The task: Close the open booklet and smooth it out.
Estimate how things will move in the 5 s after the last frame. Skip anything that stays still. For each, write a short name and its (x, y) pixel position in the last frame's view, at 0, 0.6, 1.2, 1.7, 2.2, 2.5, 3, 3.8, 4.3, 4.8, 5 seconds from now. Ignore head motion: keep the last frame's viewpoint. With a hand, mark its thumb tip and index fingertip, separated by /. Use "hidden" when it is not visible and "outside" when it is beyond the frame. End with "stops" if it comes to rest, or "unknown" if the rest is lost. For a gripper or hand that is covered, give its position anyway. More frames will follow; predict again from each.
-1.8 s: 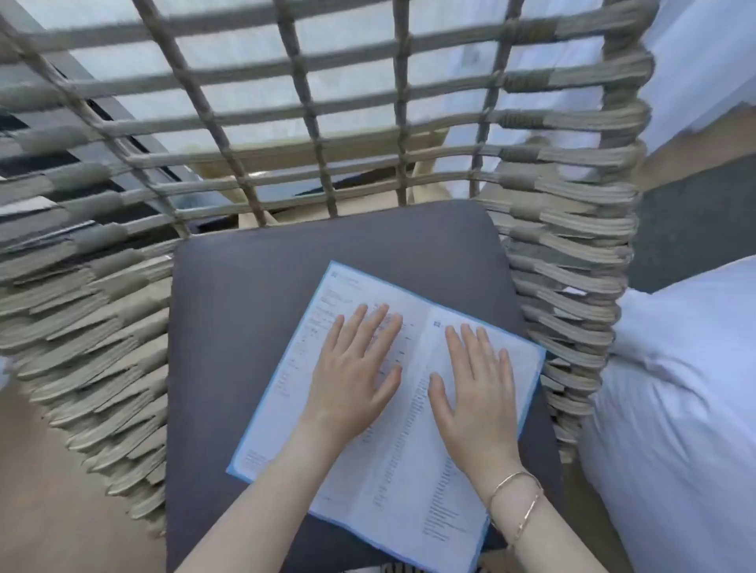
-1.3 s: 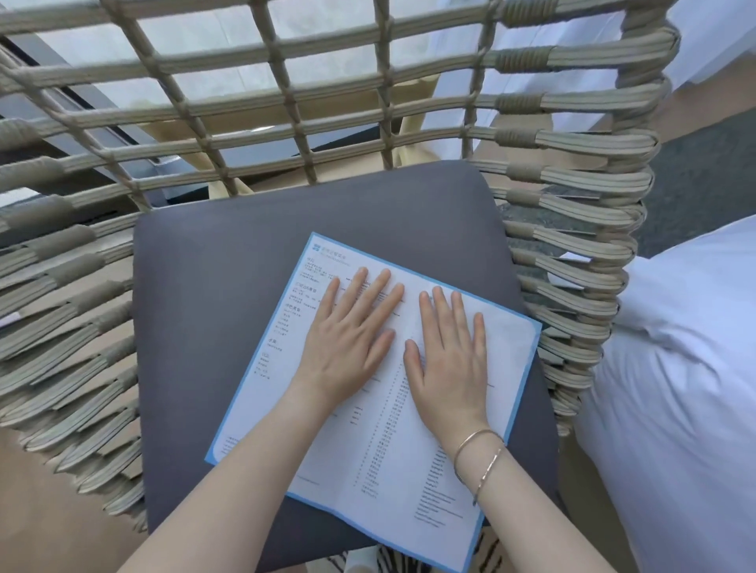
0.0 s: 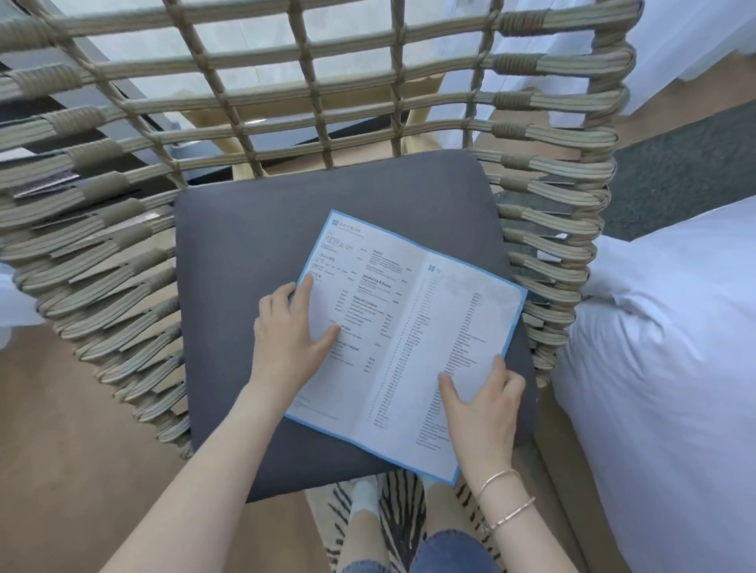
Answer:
white booklet with blue border: (398, 345) (392, 348) (322, 329) (324, 328) (324, 328) (330, 324) (375, 316) stops
left hand: (333, 325)/(306, 277) (315, 338)/(292, 293) (249, 355)/(209, 328) (249, 354)/(210, 330) (238, 353)/(200, 320) (264, 332)/(244, 289) (403, 314)/(400, 273) (366, 336)/(354, 299) (358, 305)/(349, 268) (351, 259)/(341, 229) (339, 263)/(324, 230)
right hand: (443, 375)/(495, 356) (452, 374)/(499, 330) (386, 323)/(411, 269) (432, 343)/(463, 295) (432, 343)/(463, 298) (432, 344)/(462, 298) (432, 343)/(461, 298) (403, 325)/(407, 284) (395, 295)/(399, 254) (363, 253)/(363, 221) (385, 251)/(387, 216)

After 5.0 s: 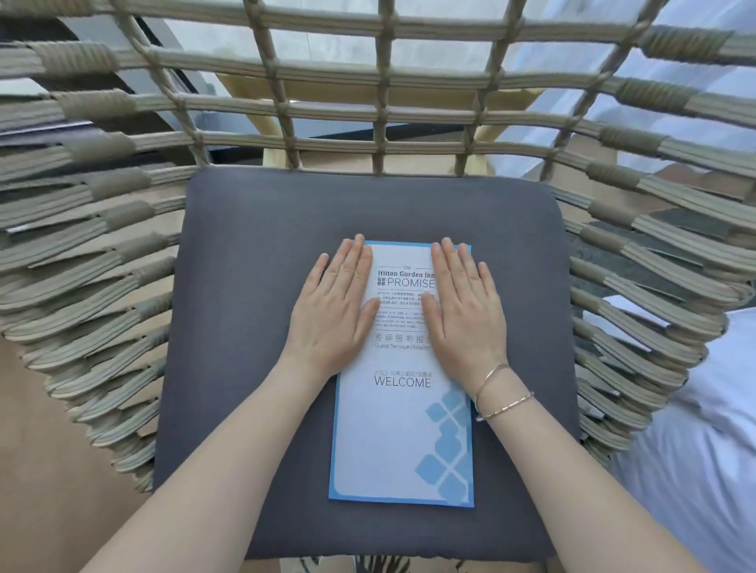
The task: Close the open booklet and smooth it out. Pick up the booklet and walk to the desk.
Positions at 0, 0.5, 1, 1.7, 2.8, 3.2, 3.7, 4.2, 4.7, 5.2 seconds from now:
left hand: (372, 294)/(360, 250) (377, 329)/(369, 274) (379, 425)/(367, 374) (358, 393)/(332, 335) unknown
right hand: (430, 290)/(439, 247) (445, 312)/(464, 262) (418, 411)/(429, 362) (456, 393)/(484, 340) unknown

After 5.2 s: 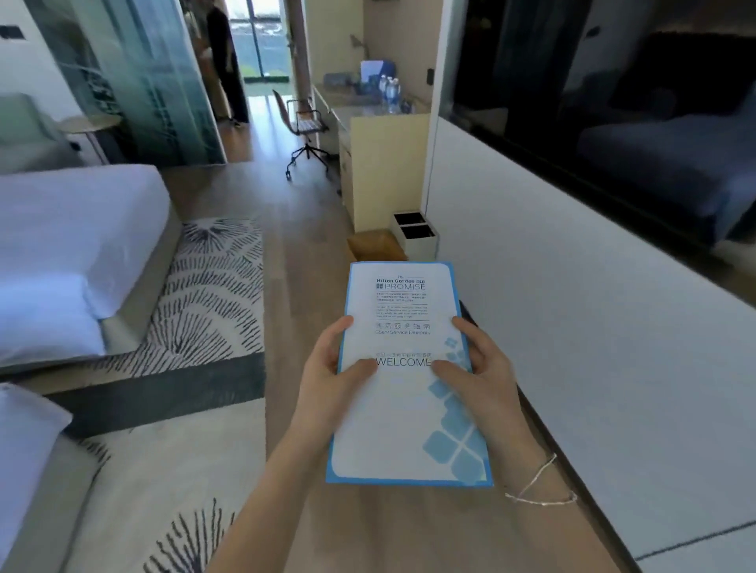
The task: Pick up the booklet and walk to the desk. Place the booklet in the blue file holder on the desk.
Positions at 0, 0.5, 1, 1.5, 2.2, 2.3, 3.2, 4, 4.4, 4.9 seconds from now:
white booklet with blue border: (405, 363) (314, 295) (295, 189) (298, 136) (281, 102) (284, 101) (290, 87) (317, 73) (334, 69) (340, 63)
left hand: (371, 363)/(356, 323) (291, 299)/(271, 276) (277, 191)/(266, 174) (286, 135)/(278, 125) (273, 101)/(268, 91) (276, 100)/(272, 92) (285, 87)/(281, 82) (313, 72)/(313, 67) (331, 69)/(334, 63) (338, 63)/(343, 57)
right hand: (433, 368)/(448, 324) (334, 292)/(337, 261) (307, 186)/(314, 170) (308, 135)/(312, 125) (289, 103)/(293, 95) (291, 102)/(295, 94) (295, 86)/(299, 82) (321, 75)/(326, 70) (337, 71)/(342, 65) (341, 66)/(346, 60)

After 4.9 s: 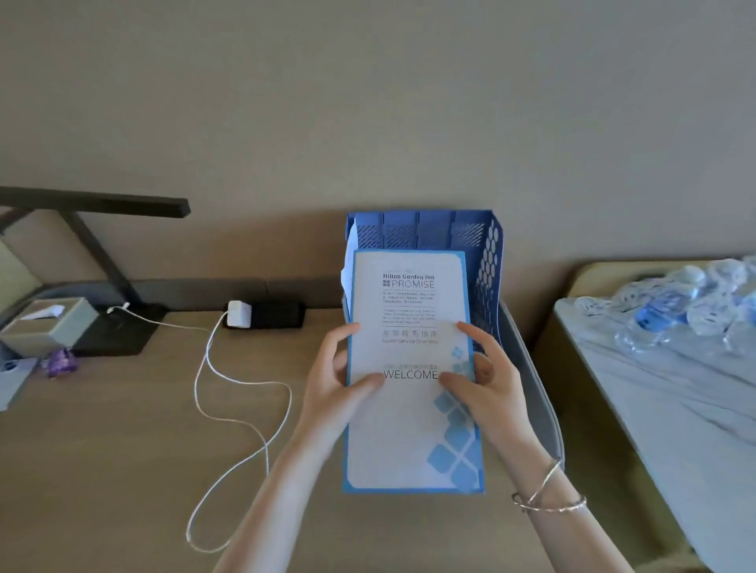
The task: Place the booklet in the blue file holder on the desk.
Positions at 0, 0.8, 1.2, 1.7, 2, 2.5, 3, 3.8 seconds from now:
white booklet with blue border: (411, 371) (418, 300) (398, 260) (383, 281) (381, 293) (368, 291) stops
left hand: (383, 380)/(364, 330) (390, 310)/(390, 266) (382, 278)/(375, 240) (384, 296)/(373, 270) (387, 320)/(376, 282) (376, 325)/(370, 288) stops
right hand: (443, 380)/(456, 331) (440, 302)/(444, 264) (415, 268)/(411, 228) (394, 284)/(384, 253) (393, 302)/(381, 266) (382, 300)/(374, 263) (379, 305)/(371, 265) (380, 306)/(371, 267)

